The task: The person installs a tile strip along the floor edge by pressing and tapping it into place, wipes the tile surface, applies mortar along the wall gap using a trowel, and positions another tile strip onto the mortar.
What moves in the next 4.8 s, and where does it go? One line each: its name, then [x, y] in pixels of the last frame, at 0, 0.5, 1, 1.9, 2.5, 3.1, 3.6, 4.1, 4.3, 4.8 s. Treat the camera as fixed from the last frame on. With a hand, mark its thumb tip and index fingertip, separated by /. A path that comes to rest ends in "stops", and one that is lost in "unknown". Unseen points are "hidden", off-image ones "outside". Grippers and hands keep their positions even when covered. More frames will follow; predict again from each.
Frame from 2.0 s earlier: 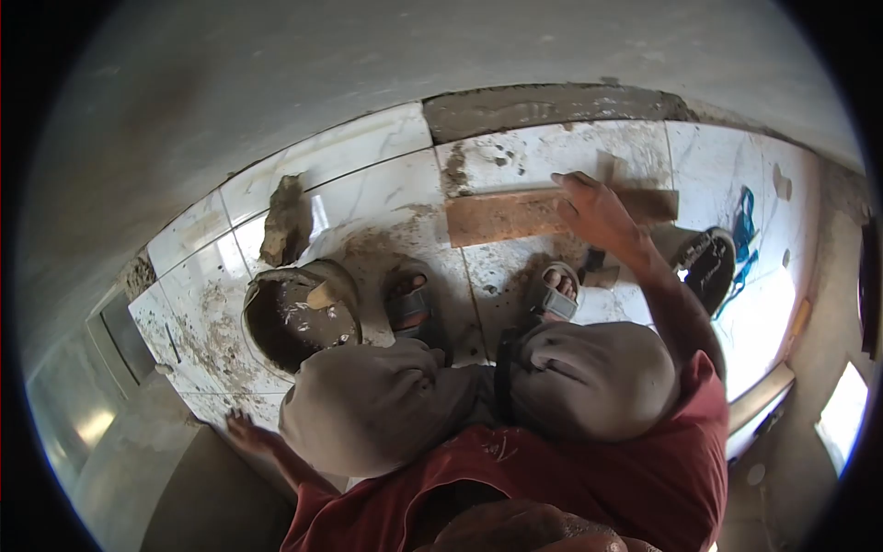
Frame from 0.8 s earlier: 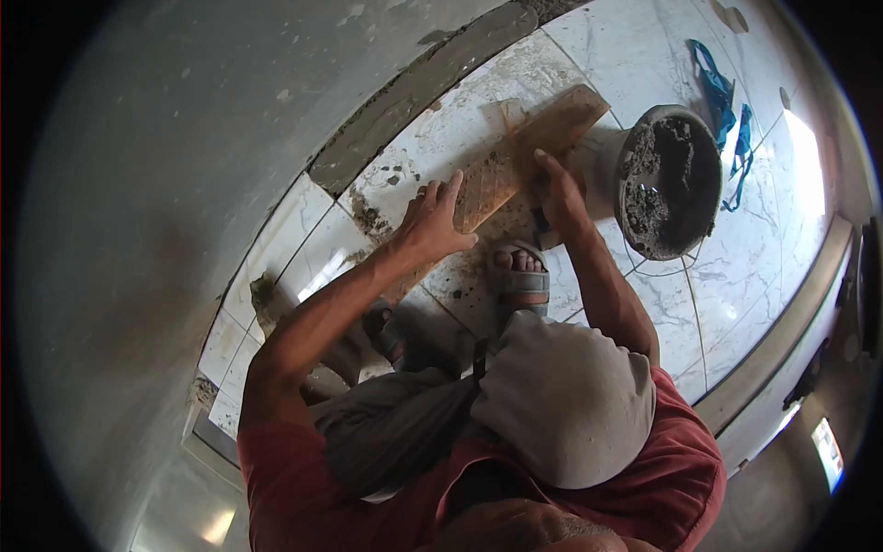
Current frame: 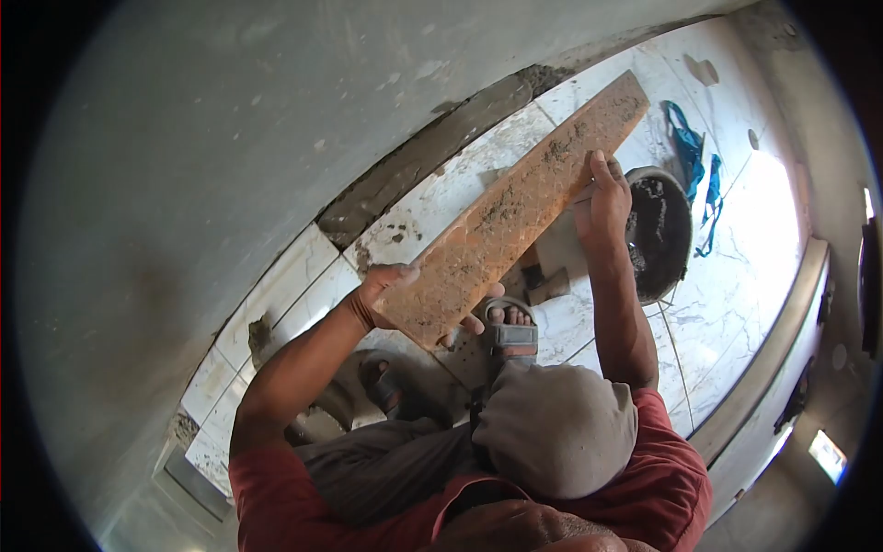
long marble-patterned tile strip with brown back: [521, 207] [559, 160] [510, 160] [500, 178] [451, 172] [430, 174] [415, 165] stops
left hand: [413, 257]/[482, 252] [446, 196]/[508, 217] [401, 218]/[479, 209] [375, 297]/[443, 248] [366, 278]/[371, 216] [351, 250]/[315, 231] [327, 239]/[327, 235] [323, 246]/[315, 242] [326, 252]/[315, 247] [338, 251]/[325, 244]
right hand: [599, 152]/[593, 140] [526, 233]/[516, 163] [590, 118]/[597, 88] [633, 60]/[633, 60] [547, 101]/[544, 97] [533, 107]/[546, 95] [518, 96]/[526, 87] stops

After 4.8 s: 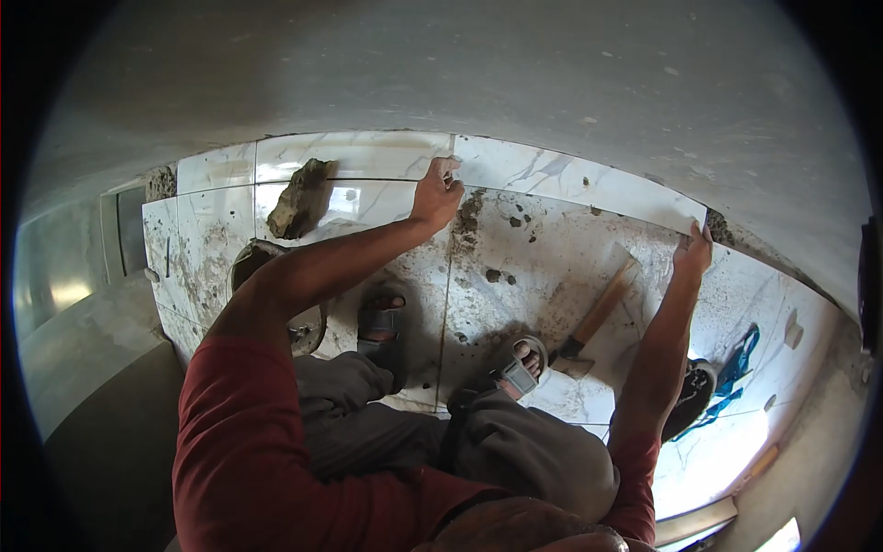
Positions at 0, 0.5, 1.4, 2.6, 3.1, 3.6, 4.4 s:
wooden-handled hatchet hammer: [581, 334] [581, 334] [581, 334] [648, 311] [698, 255] [743, 299] [741, 271]
left hand: [460, 182]/[455, 164] [467, 186]/[461, 163] [471, 191]/[490, 170] [482, 167]/[516, 160] [494, 171]/[518, 160] [485, 174]/[519, 158] unknown
right hand: [694, 220]/[704, 219] [697, 220]/[702, 217] [620, 289]/[642, 272] [660, 353]/[666, 305] [714, 253]/[707, 238] [785, 333]/[763, 272] [785, 289]/[768, 262]

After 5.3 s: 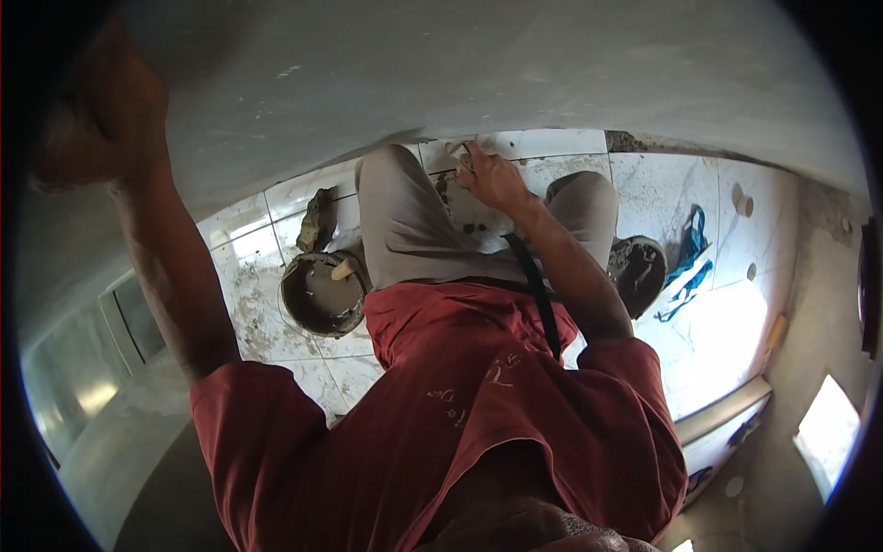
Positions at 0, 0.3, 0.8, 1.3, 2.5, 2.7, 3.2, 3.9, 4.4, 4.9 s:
wooden-handled hatchet hammer: [462, 156] [458, 153] [435, 153] [438, 154] [445, 153] [449, 152] [459, 152] [462, 158] [465, 157] [497, 143]
right hand: [464, 166]/[476, 139] [454, 162]/[472, 135] [435, 162]/[448, 134] [437, 161]/[451, 135] [449, 162]/[455, 141] [457, 161]/[459, 138] [470, 159]/[469, 138] [472, 167]/[469, 147] [476, 167]/[470, 145] [507, 151]/[506, 132]

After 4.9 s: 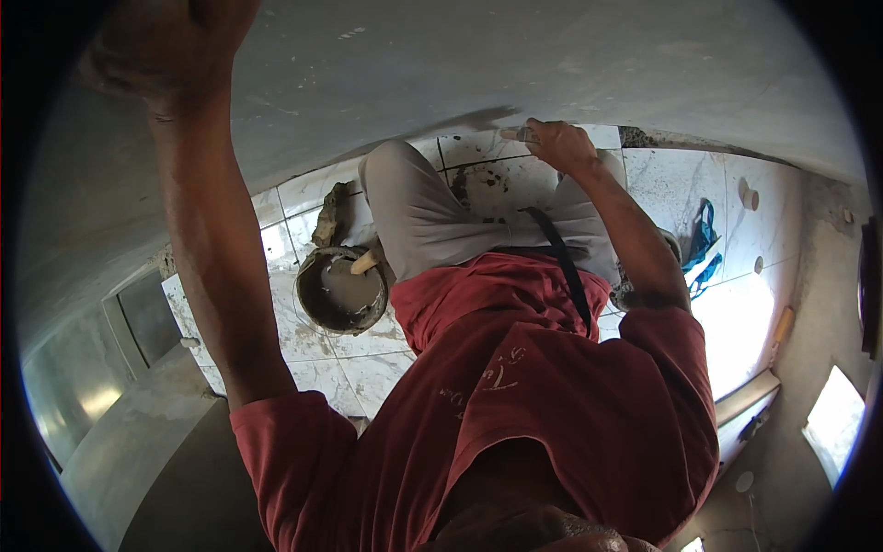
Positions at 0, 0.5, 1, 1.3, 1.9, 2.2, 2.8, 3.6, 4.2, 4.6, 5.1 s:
wooden-handled hatchet hammer: [523, 134] [555, 132] [593, 130] [615, 135] [639, 131] [638, 132] [615, 127] [554, 147] [549, 144] [538, 137] [507, 137]
right hand: [533, 142]/[531, 124] [561, 139]/[565, 119] [599, 137]/[606, 116] [621, 138]/[629, 124] [641, 138]/[647, 124] [648, 141]/[644, 129] [627, 134]/[622, 126] [569, 147]/[566, 139] [564, 149]/[557, 137] [551, 143]/[546, 132] [521, 141]/[515, 131]

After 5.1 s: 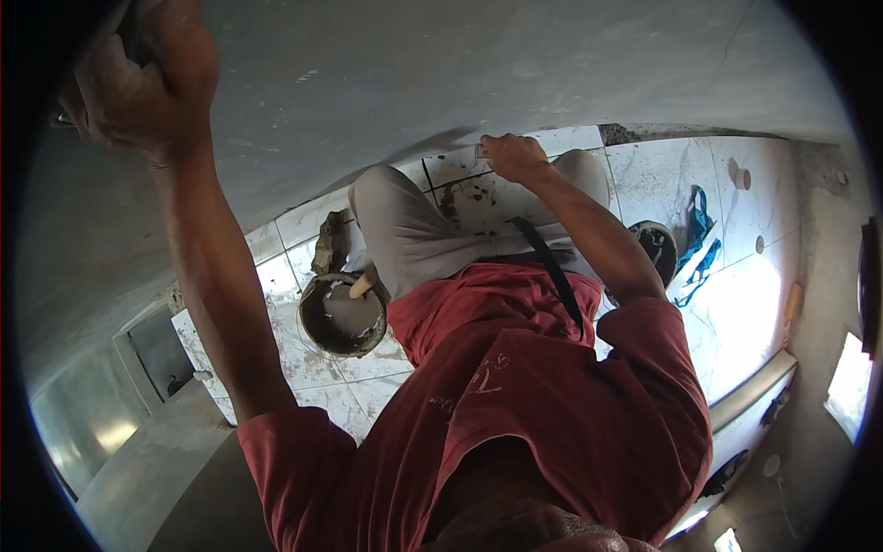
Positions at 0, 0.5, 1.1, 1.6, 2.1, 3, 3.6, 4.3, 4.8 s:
wooden-handled hatchet hammer: [481, 150] [461, 153] [473, 147] [471, 149] [513, 135] [544, 140] [577, 144] [594, 138] [598, 140]
right hand: [496, 152]/[489, 143] [468, 157]/[469, 139] [482, 154]/[486, 137] [474, 157]/[481, 139] [510, 137]/[525, 119] [568, 120]/[552, 120] [608, 129]/[590, 128] [623, 121]/[609, 124] [626, 126]/[608, 128]

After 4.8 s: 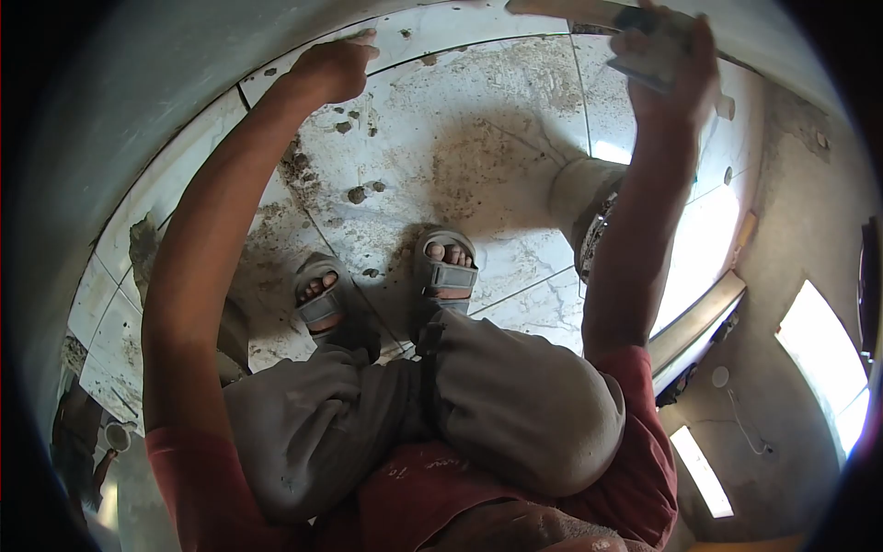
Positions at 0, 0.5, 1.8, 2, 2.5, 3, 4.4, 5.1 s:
wooden-handled hatchet hammer: [624, 21] [648, 36] [536, 18] [527, 13] [487, 12] [441, 14] [526, 6] [639, 29]
left hand: [347, 64]/[371, 45] [349, 64]/[373, 46] [347, 66]/[372, 50] [346, 67]/[371, 48] [347, 66]/[374, 49] [308, 58]/[335, 30] [346, 96]/[351, 51] [347, 96]/[350, 67]
right hand: [702, 18]/[654, 5] [716, 38]/[675, 22] outside outside outside outside outside [713, 34]/[677, 22]

